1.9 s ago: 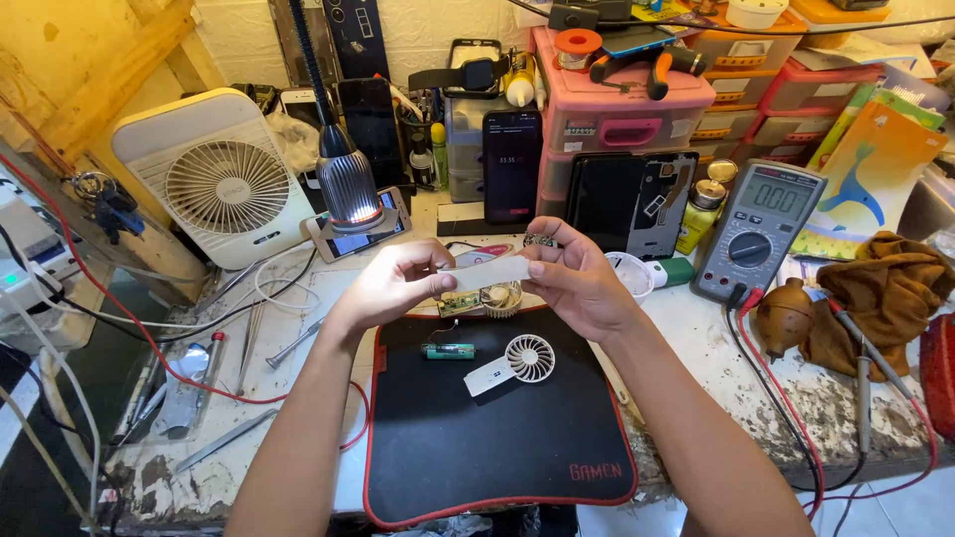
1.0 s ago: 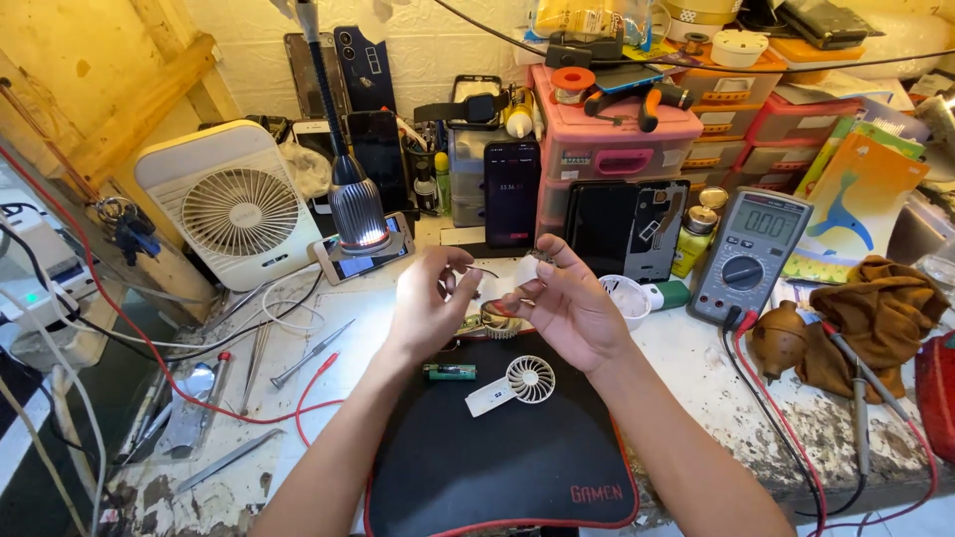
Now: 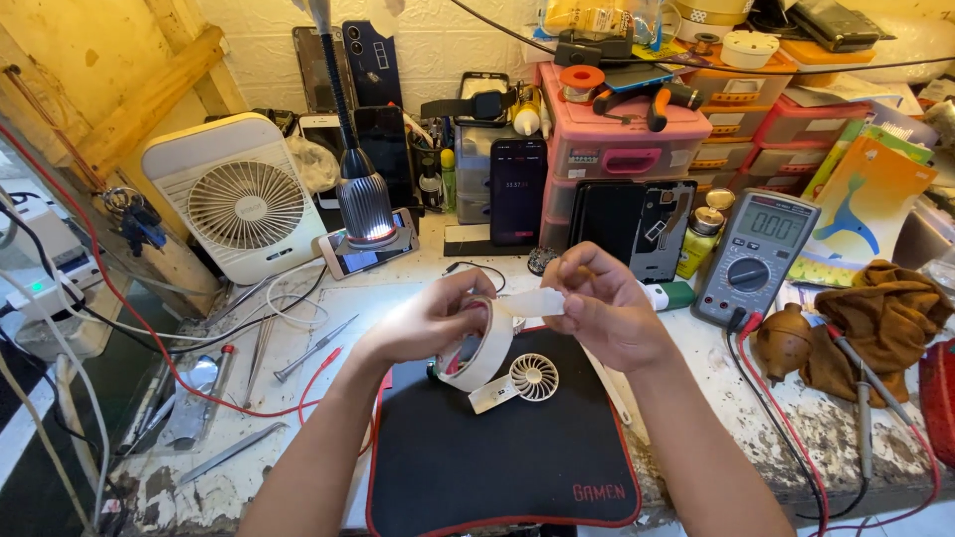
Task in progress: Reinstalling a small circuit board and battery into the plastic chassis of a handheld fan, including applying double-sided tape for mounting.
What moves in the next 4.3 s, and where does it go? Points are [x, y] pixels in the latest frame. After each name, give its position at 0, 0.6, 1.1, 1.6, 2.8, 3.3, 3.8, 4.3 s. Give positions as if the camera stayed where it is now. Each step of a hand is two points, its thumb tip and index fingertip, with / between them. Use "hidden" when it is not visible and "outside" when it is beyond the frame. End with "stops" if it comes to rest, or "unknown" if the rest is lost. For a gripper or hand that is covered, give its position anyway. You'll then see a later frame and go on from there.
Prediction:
roll of white double-sided tape: [475, 343] [482, 283] [491, 282] [491, 278] [472, 271] [468, 274] [463, 291] [466, 262]
left hand: [486, 318]/[498, 314] [480, 292]/[487, 268] [491, 303]/[502, 282] [497, 306]/[504, 286] [482, 289]/[474, 299] [480, 287]/[468, 298] [475, 288]/[466, 292] [482, 279]/[471, 284]
right hand: [568, 299]/[565, 266] [524, 282]/[514, 269] [533, 287]/[521, 261] [524, 274]/[525, 293] [505, 291]/[506, 289] [500, 300]/[500, 298] stops

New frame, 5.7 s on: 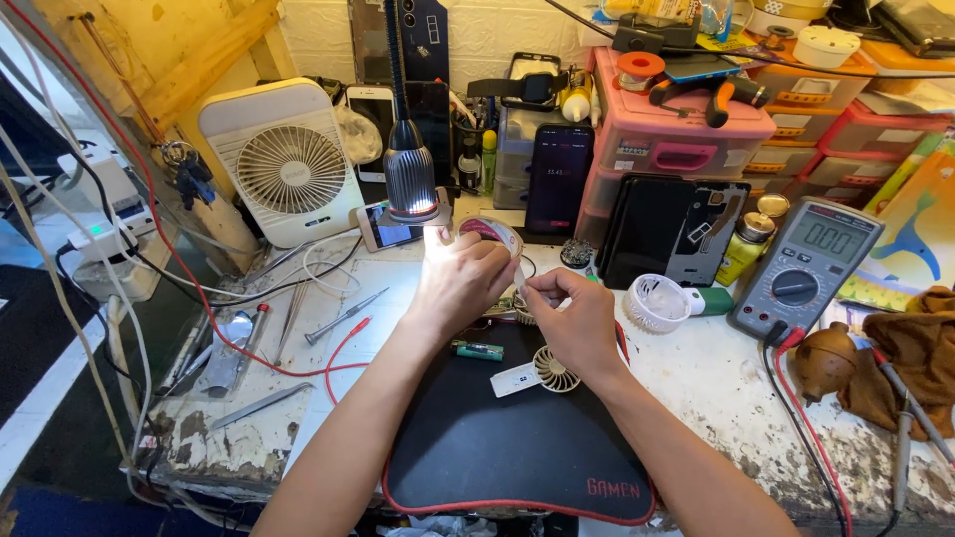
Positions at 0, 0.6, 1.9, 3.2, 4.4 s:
roll of white double-sided tape: [488, 246] [460, 230] [440, 303] stops
green cylindrical battery: [479, 351] [479, 351] [484, 352] [788, 357] [541, 289]
piece of white tape: hidden [516, 300] [549, 277] hidden [559, 290]
left hand: [514, 256]/[497, 273] [473, 240]/[463, 251] [468, 367]/[475, 345] [780, 352]/[786, 346] [554, 309]/[543, 278]
right hand: [526, 290]/[522, 285] [519, 303]/[516, 293] [548, 278]/[551, 268] [830, 357]/[831, 364] [561, 284]/[570, 289]

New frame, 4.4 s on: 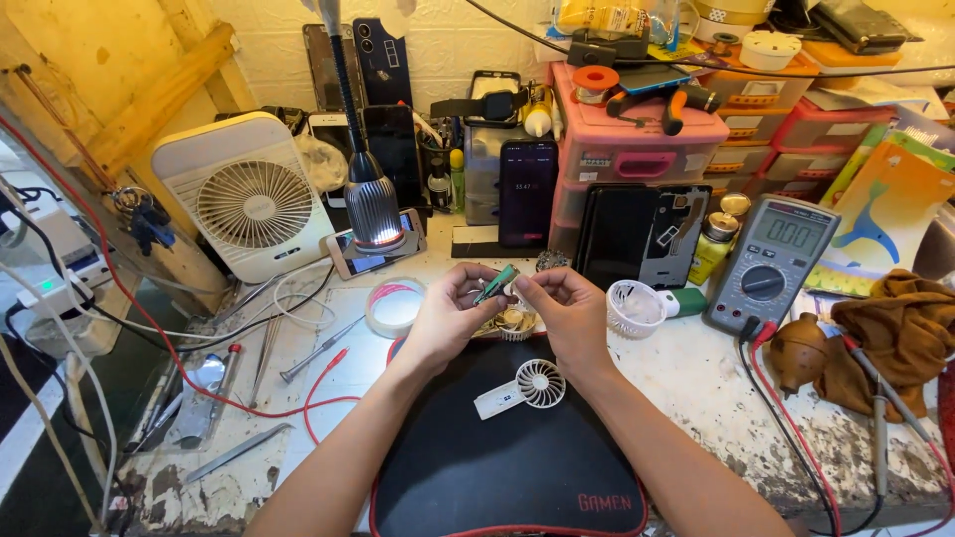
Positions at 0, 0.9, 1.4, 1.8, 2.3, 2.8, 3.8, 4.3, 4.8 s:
green cylindrical battery: [497, 283] [496, 284] [496, 283] [499, 284] [505, 284] [497, 278] [499, 288] [490, 284] [470, 267]
piece of white tape: [513, 282] [510, 287] [509, 287] [510, 289] [513, 289] [521, 291] [536, 295] [536, 292] [523, 458]
left hand: [511, 302]/[500, 273] [512, 298]/[499, 273] [513, 298]/[500, 273] [512, 299]/[501, 275] [513, 300]/[508, 277] [498, 291]/[495, 273] [505, 301]/[508, 272] [498, 295]/[499, 270] [478, 275]/[476, 256]
right hand: [515, 276]/[525, 281] [510, 281]/[519, 287] [510, 282]/[520, 287] [511, 285]/[520, 290] [513, 283]/[521, 287] [537, 268]/[544, 267] [531, 274]/[532, 275] [531, 273]/[533, 276] [513, 467]/[516, 454]

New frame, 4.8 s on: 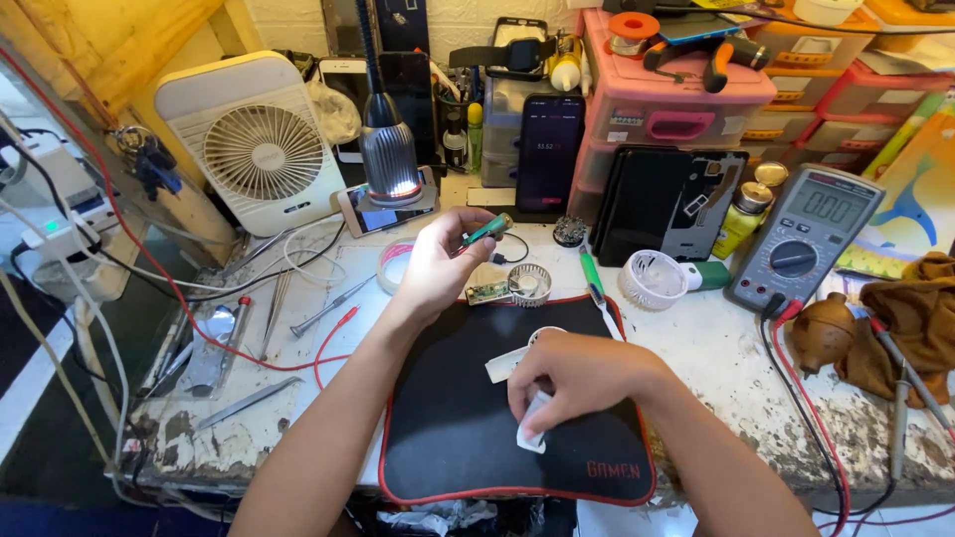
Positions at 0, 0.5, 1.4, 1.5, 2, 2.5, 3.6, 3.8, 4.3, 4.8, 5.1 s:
roll of white double-sided tape: [400, 265] [409, 266] [424, 266] [441, 257] [509, 243] [522, 249] [512, 249] [512, 245] [506, 233] [495, 236] [498, 236]
green cylindrical battery: [486, 230] [459, 211] [421, 260] [427, 249] [497, 271] [492, 277] [490, 271] [495, 270] [502, 272] [496, 269] [488, 264]
left hand: [493, 240]/[491, 219] [469, 220]/[469, 202] [423, 286]/[425, 259] [437, 276]/[439, 251] [520, 286]/[526, 254] [512, 280]/[517, 265] [515, 268]/[510, 254] [516, 268]/[511, 254] [504, 274]/[507, 260] [503, 270]/[503, 258] [507, 263]/[507, 256]
right hand: [521, 435]/[526, 423] [527, 451]/[532, 398] [523, 296]/[526, 307] [518, 287]/[523, 289] [536, 261]/[534, 250] [553, 254]/[544, 265] [534, 260]/[542, 261] stops

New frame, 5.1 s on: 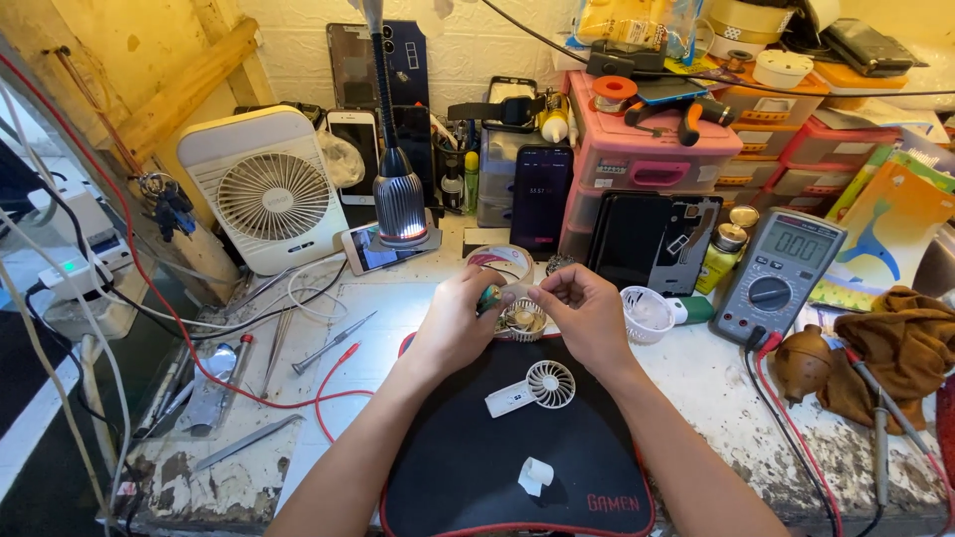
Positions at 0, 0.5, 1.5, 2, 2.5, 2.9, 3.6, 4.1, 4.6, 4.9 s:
roll of white double-sided tape: [498, 270] [499, 270] [498, 270] [488, 274] [445, 252] [421, 290] [418, 302] stops
green cylindrical battery: [488, 297] [484, 296] [479, 293] [484, 292] [440, 259] [421, 289] [479, 306] [492, 306] stops
piece of white tape: hidden hidden hidden hidden [458, 341] [535, 274] [520, 301] stops
left hand: [507, 296]/[506, 289] [505, 286]/[495, 286] [501, 288]/[495, 286] [504, 287]/[493, 283] [467, 262]/[453, 276] [429, 301]/[425, 294] [496, 324]/[500, 302] [517, 318]/[524, 297] stops
right hand: [529, 291]/[541, 289] [525, 298]/[528, 302] [517, 313]/[517, 320] [514, 311]/[517, 321] [479, 347]/[482, 364] [537, 277]/[553, 278] [534, 295]/[549, 291] [527, 299]/[543, 295] [524, 297]/[539, 296] [519, 300]/[537, 298]

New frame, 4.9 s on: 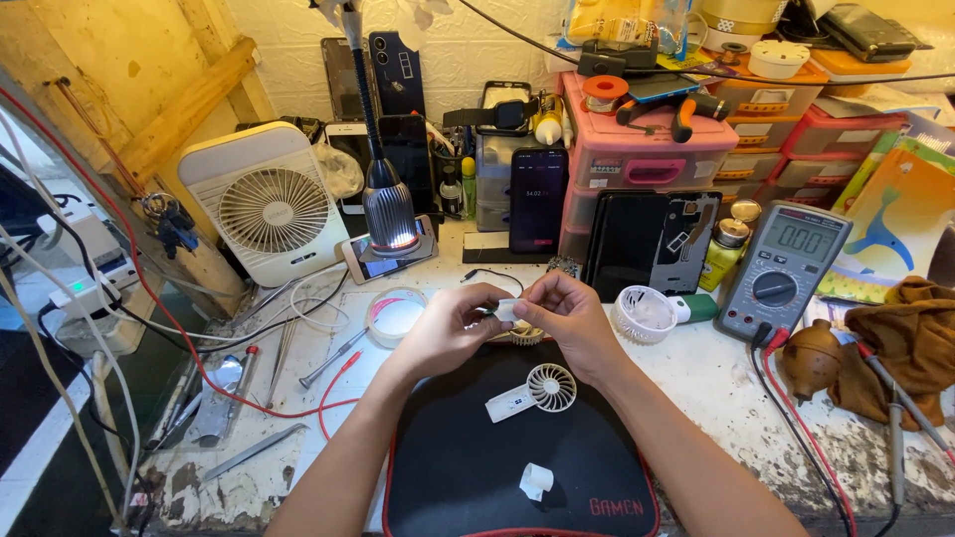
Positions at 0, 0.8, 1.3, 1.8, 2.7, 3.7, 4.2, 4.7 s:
green cylindrical battery: [482, 312] [487, 310] [493, 311] [492, 307] [495, 313] [599, 303] [526, 281] [494, 316]
piece of white tape: [507, 310] [504, 314] [505, 314] [504, 310] [513, 317] [540, 287] [551, 275] [518, 308]
left hand: [511, 325]/[518, 300] [498, 321]/[516, 297] [508, 323]/[523, 302] [503, 315]/[514, 303] [503, 326]/[521, 300] [606, 313]/[616, 294] [528, 289]/[536, 270] [504, 313]/[511, 300]
right hand: [511, 305]/[530, 302] [505, 310]/[538, 271] [504, 308]/[529, 270] [512, 301]/[525, 271] [524, 305]/[525, 308] unknown

